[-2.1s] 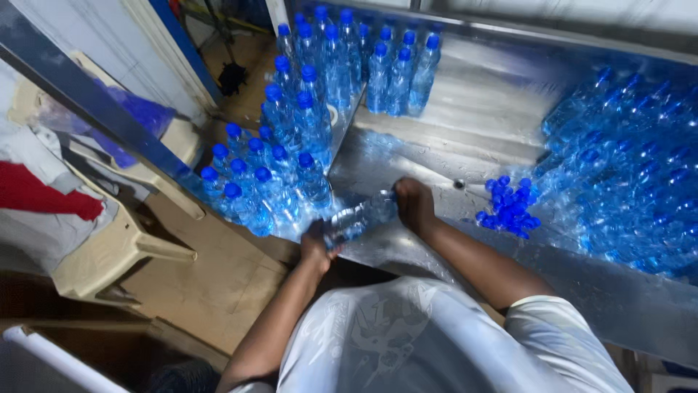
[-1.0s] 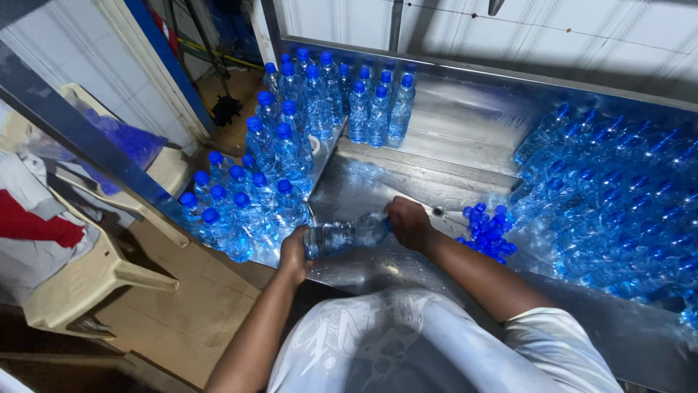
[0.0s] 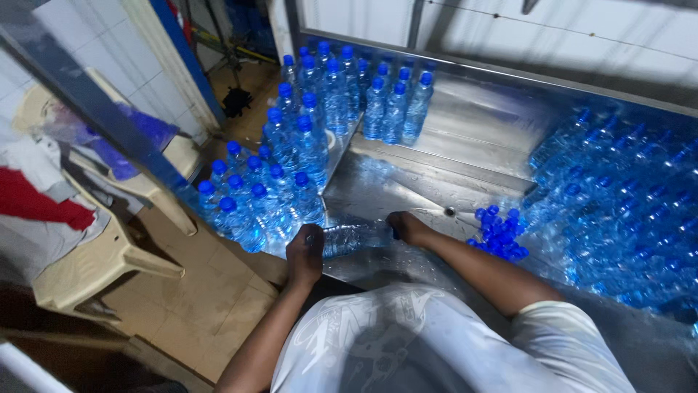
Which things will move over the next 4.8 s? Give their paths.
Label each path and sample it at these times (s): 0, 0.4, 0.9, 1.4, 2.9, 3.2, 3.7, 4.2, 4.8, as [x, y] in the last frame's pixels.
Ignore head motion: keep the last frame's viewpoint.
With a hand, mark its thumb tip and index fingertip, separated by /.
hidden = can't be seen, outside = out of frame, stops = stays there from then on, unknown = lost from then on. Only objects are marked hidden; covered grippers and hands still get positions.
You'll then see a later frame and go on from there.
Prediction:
clear blue plastic water bottle: [356, 237] [342, 253] [326, 238] [296, 227] [291, 224] stops
clear blue plastic water bottle: hidden hidden hidden hidden [553, 227] [445, 239] [365, 255] [329, 268] [278, 244]
left hand: [319, 230]/[322, 233] [316, 241]/[314, 250] [322, 268]/[306, 247] [317, 244]/[284, 228] [419, 236]/[409, 231] [393, 214]/[413, 234] [327, 240]/[332, 250] [300, 259]/[302, 269] [284, 272]/[258, 260]
right hand: [380, 215]/[376, 230] [378, 247]/[391, 245] [357, 211]/[367, 232] [390, 236]/[392, 222] [548, 209]/[550, 207] [493, 229]/[480, 222] [401, 242]/[400, 237] [371, 238]/[371, 249] [316, 222]/[314, 214]

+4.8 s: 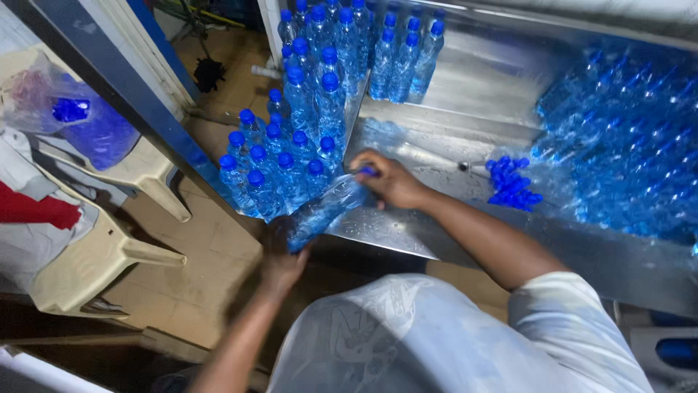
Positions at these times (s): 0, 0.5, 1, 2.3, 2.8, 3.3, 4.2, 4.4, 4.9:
clear blue plastic water bottle: [325, 209] [299, 206] stops
clear blue plastic water bottle: hidden hidden hidden [498, 192] [435, 186] [422, 196] [438, 195] [437, 205] [394, 115]
left hand: [327, 237]/[302, 227] [315, 220]/[279, 205] [382, 202]/[360, 200] [456, 173]/[462, 188] [392, 177]/[395, 177] [383, 189]/[387, 190] [404, 190]/[411, 183] [441, 225]/[446, 209] [396, 201]/[386, 179]
right hand: [354, 182]/[349, 174] [365, 226]/[364, 207] [478, 193]/[472, 187] [548, 168]/[535, 162] [493, 163]/[478, 164] [455, 174]/[457, 184] [463, 174]/[453, 170] [451, 182]/[451, 194] [379, 100]/[383, 92]

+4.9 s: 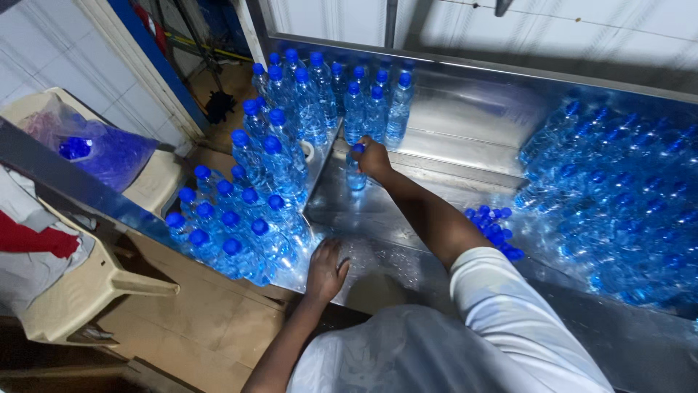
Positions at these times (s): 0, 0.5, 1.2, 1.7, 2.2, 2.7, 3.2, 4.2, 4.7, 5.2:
clear blue plastic water bottle: [357, 170] [351, 145] stops
clear blue plastic water bottle: hidden hidden hidden [541, 192] [540, 196] [450, 243] [420, 246] [414, 231] [403, 233] [394, 249]
left hand: [357, 257]/[348, 234] [342, 264]/[338, 248] [332, 264]/[331, 252] [334, 260]/[329, 247] [356, 251]/[351, 241] [411, 214]/[423, 232] [397, 252]/[404, 243] [374, 230]/[378, 238] [357, 231]/[363, 238] [375, 261]/[369, 248]
right hand: [342, 155]/[348, 146] [337, 153]/[357, 138] [445, 207]/[450, 197] [552, 177]/[558, 165] [549, 176]/[554, 167] [505, 228]/[490, 220] [456, 217]/[451, 232] [457, 209]/[447, 210] [440, 216]/[443, 218] [420, 220]/[420, 234]

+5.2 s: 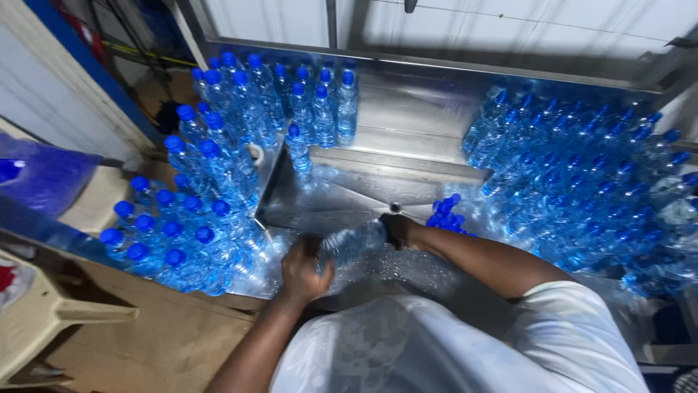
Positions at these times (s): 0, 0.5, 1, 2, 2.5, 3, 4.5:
clear blue plastic water bottle: [352, 243] [299, 175] [296, 169] stops
clear blue plastic water bottle: hidden hidden hidden hidden [566, 240] [572, 247] [377, 232]
blue bottle cap: hidden hidden hidden [519, 233] hidden hidden [430, 216]
left hand: [333, 257]/[326, 245] [269, 197]/[263, 176] [296, 223]/[301, 240] [364, 261]/[349, 209] unknown
right hand: [377, 213]/[377, 227] [280, 166]/[294, 151] [312, 187]/[323, 178] [507, 234]/[512, 232] [578, 217]/[588, 214] [577, 231]/[587, 227] [404, 217]/[417, 211]

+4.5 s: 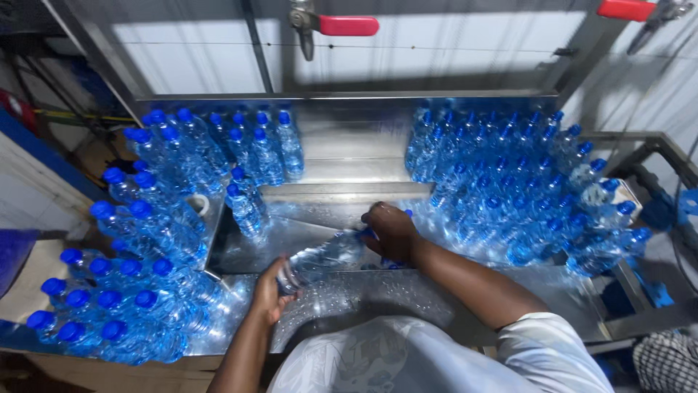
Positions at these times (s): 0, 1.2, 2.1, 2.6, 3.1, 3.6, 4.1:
clear blue plastic water bottle: [327, 258] [261, 239] [235, 230] stops
clear blue plastic water bottle: [603, 252] [603, 252] [603, 252] [597, 247] [597, 245] [396, 267] [363, 252]
blue bottle cap: [369, 234] [252, 213] [226, 215] stops
blue bottle cap: hidden hidden hidden [641, 240] [546, 249] [448, 259] [403, 247]
left hand: [280, 255]/[290, 264] [287, 255]/[255, 239] [254, 228]/[223, 241] [287, 232]/[267, 238] [333, 221]/[320, 223] [361, 243]/[375, 267] [346, 265]/[341, 237]
right hand: [350, 238]/[362, 230] [247, 229]/[254, 220] [418, 268]/[421, 266] [620, 222]/[633, 234] [614, 225]/[618, 224] [443, 256]/[433, 251] [401, 228]/[387, 231]

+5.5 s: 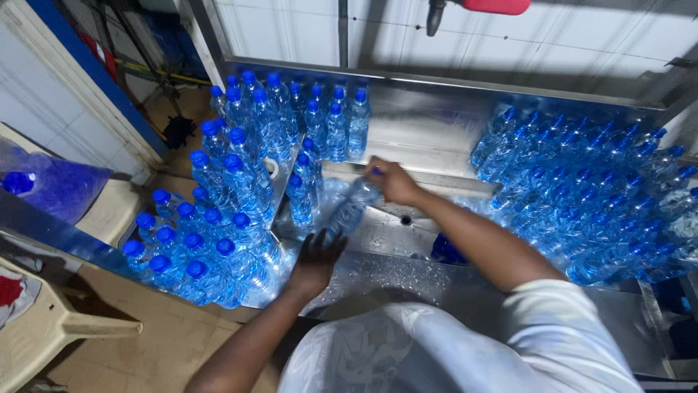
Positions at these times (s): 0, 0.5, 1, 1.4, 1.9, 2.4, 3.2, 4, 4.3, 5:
clear blue plastic water bottle: [349, 210] [292, 215] [301, 213] [297, 213] [305, 217] stops
clear blue plastic water bottle: hidden hidden hidden hidden [546, 230] [553, 229] [457, 242] [401, 239] [388, 243] [375, 153]
blue bottle cap: [375, 172] [293, 196] [299, 197] stops
left hand: [341, 262]/[356, 240] [335, 252]/[332, 231] [323, 226]/[319, 214] [321, 229]/[315, 229] [397, 244]/[389, 220] [437, 260]/[427, 238] [410, 218]/[421, 236] [364, 228]/[369, 240] [351, 218]/[355, 229] [365, 271]/[353, 236]
right hand: [361, 180]/[360, 181] [278, 210]/[284, 195] [447, 234]/[449, 227] [464, 248]/[466, 240] [481, 240]/[479, 228] [555, 217]/[560, 199] [506, 225]/[512, 222] [448, 214]/[437, 220] [427, 243]/[439, 229] [361, 132]/[373, 130]

